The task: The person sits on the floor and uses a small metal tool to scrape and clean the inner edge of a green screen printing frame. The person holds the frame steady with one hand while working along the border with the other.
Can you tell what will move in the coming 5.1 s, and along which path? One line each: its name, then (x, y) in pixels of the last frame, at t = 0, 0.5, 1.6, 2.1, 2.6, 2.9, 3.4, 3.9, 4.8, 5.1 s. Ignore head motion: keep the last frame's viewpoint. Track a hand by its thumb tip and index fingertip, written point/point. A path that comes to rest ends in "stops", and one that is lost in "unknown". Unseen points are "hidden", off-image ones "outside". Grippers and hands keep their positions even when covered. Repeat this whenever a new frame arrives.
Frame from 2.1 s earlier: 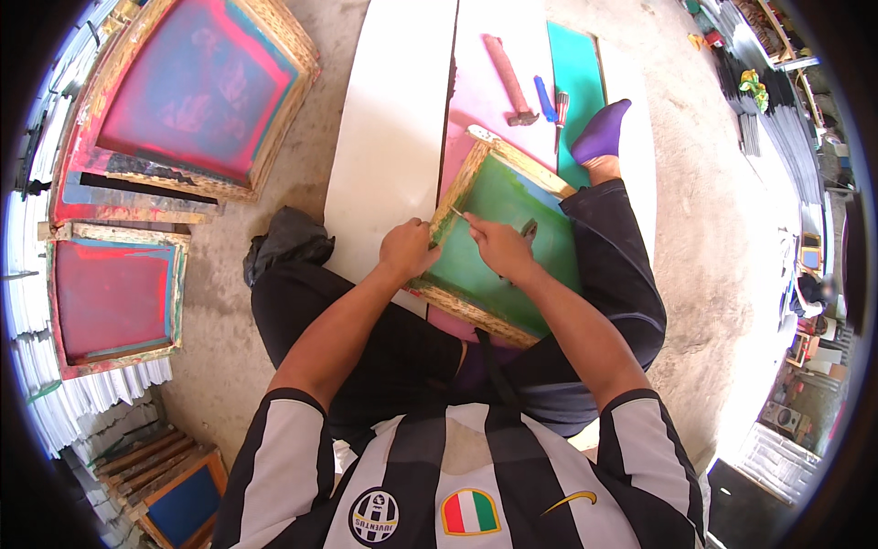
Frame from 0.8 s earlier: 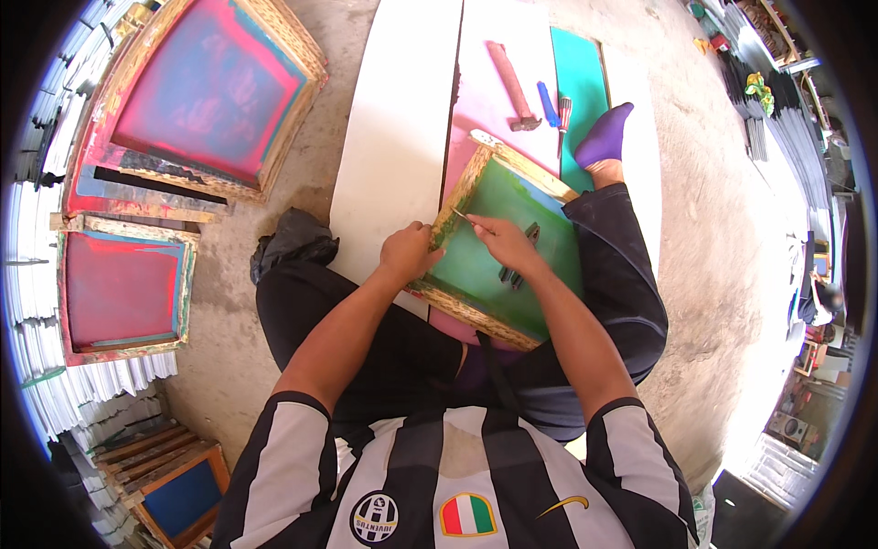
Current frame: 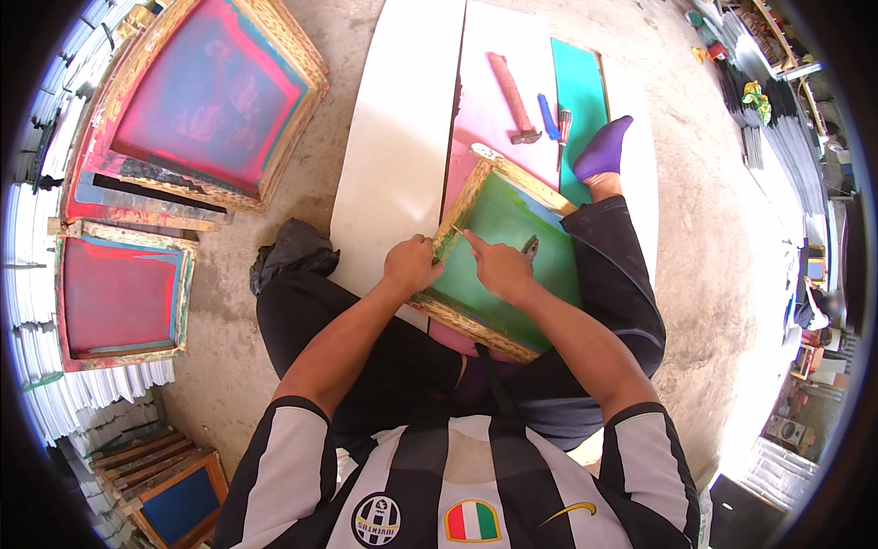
right hand: (480, 253)/(468, 232) (474, 252)/(465, 231) (483, 247)/(475, 231) (482, 241)/(473, 224) (483, 246)/(472, 225) (479, 244)/(469, 228) (476, 240)/(470, 224) (475, 232)/(466, 232) (477, 246)/(468, 221) (480, 247)/(469, 228)

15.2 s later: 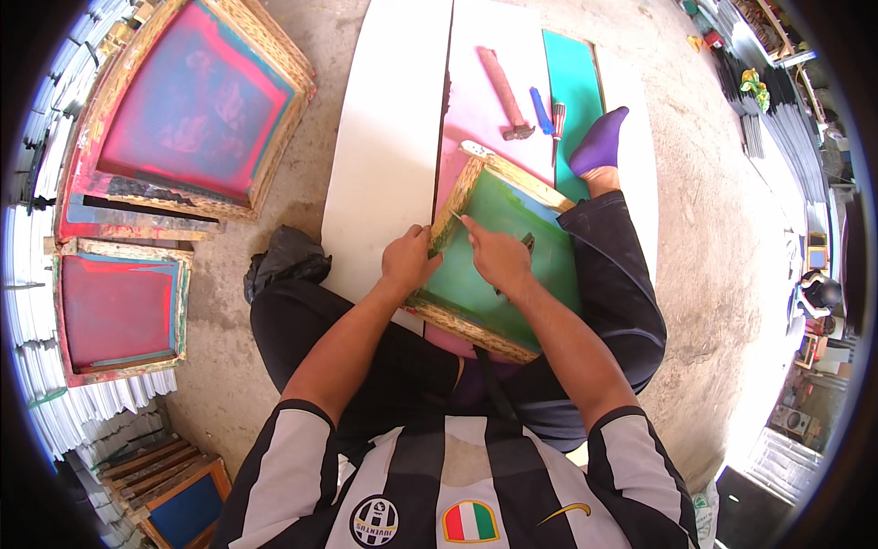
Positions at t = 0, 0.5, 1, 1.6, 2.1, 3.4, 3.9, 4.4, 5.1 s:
small metal screwdriver: (465, 222) (448, 215) (465, 223) (463, 222) (464, 226) (466, 223) (461, 224) (467, 222) (459, 215)
right hand: (475, 240)/(467, 220) (463, 234)/(451, 211) (474, 238)/(466, 220) (474, 245)/(466, 222) (468, 238)/(461, 217) (478, 241)/(469, 219) (472, 244)/(464, 220) (473, 237)/(463, 218) (467, 231)/(456, 212)

